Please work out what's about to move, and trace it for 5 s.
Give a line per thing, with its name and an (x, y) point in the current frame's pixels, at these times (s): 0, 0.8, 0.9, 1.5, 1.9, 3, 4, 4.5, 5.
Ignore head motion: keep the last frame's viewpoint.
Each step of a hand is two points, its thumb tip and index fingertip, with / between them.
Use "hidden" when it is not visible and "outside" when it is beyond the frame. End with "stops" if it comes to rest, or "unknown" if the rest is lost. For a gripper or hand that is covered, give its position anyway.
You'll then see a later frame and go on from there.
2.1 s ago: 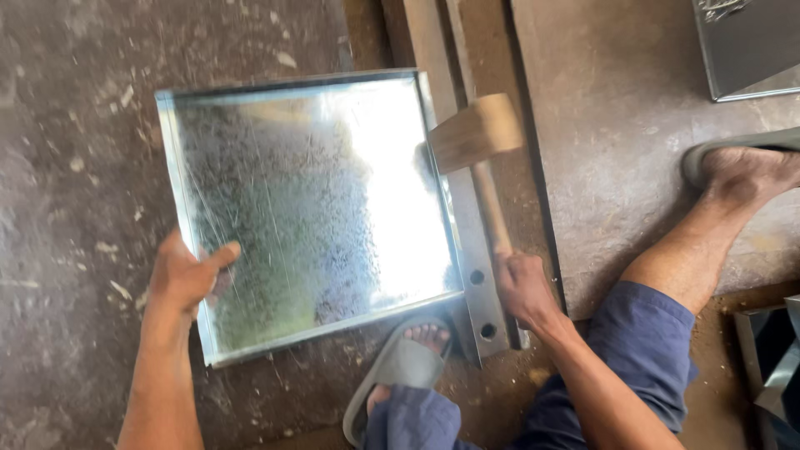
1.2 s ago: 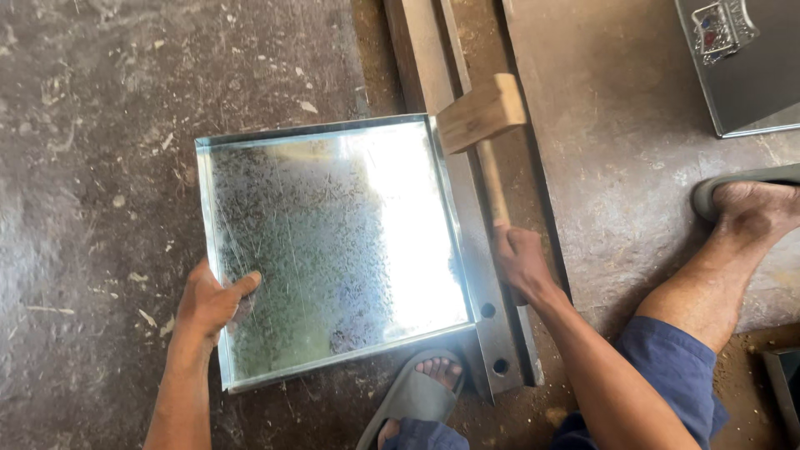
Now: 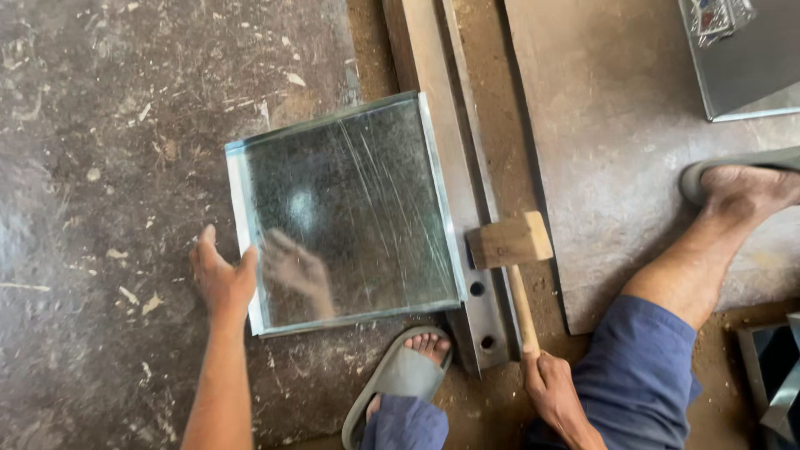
square galvanized metal tray: (344, 215) (333, 223) (334, 222) (338, 224) (340, 221) (343, 244) stops
wooden mallet: (514, 265) (606, 323) (568, 331) (649, 328) (537, 312) (492, 183) (603, 106) (498, 135) (624, 122)
left hand: (258, 241)/(217, 221) (448, 215)/(451, 204) (447, 213)/(450, 205) (448, 213)/(448, 208) (449, 214)/(449, 209) (455, 234)/(459, 229) (454, 218)/(452, 210) (453, 220)/(452, 213) (424, 205)/(416, 187)
right hand: (527, 344)/(527, 374) (548, 405)/(535, 406) (528, 400)/(523, 406) (554, 398)/(537, 410) (546, 395)/(533, 419) (502, 236)/(505, 268) (533, 205)/(517, 221) (497, 210)/(497, 229) (557, 237)/(531, 260)

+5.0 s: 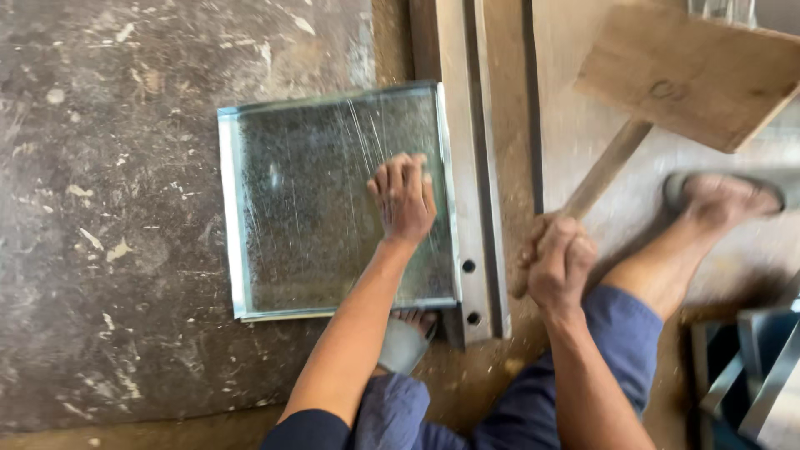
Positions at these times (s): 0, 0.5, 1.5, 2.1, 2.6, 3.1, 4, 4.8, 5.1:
wooden mallet: (650, 115) (507, 205) (507, 297) (572, 296) (540, 259) (628, 228) (583, 150) (502, 129) (568, 191)
left hand: (428, 177)/(422, 157) (425, 178)/(410, 145) (421, 180)/(411, 148) (427, 180)/(416, 148) (430, 181)/(416, 145) (431, 177)/(417, 141) (430, 180)/(415, 141) (426, 179)/(413, 141) (441, 180)/(421, 154)
right hand: (563, 222)/(534, 242) (504, 283)/(502, 312) (519, 373)/(506, 400) (550, 370)/(524, 386) (524, 329)/(515, 353) (566, 289)/(540, 305) (541, 222)/(520, 245) (503, 195)/(498, 224) (544, 239)/(538, 256)

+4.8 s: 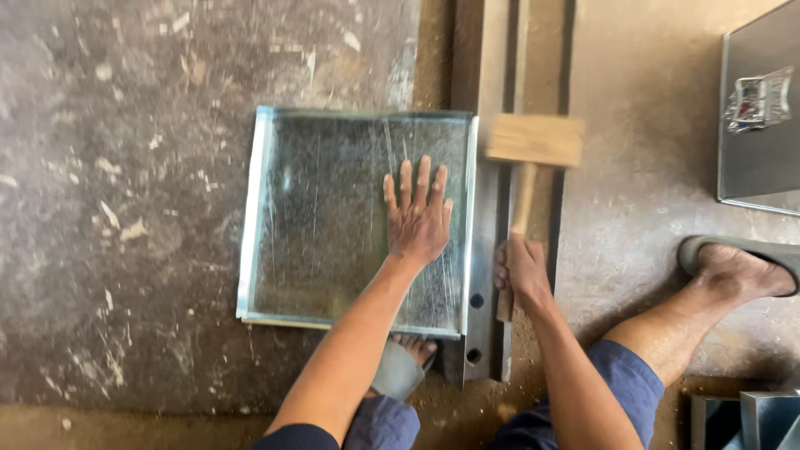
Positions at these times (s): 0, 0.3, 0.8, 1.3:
square galvanized metal tray: (360, 222) (356, 224) (421, 200) (412, 186)
wooden mallet: (529, 170) (584, 239) (584, 261) (589, 257)
left hand: (447, 207)/(440, 168) (462, 210)/(446, 182) (479, 267)/(499, 220) (389, 307)/(417, 284)
right hand: (521, 233)/(512, 261) (554, 282)/(546, 298) (530, 374)/(531, 382) (546, 347)/(543, 347)

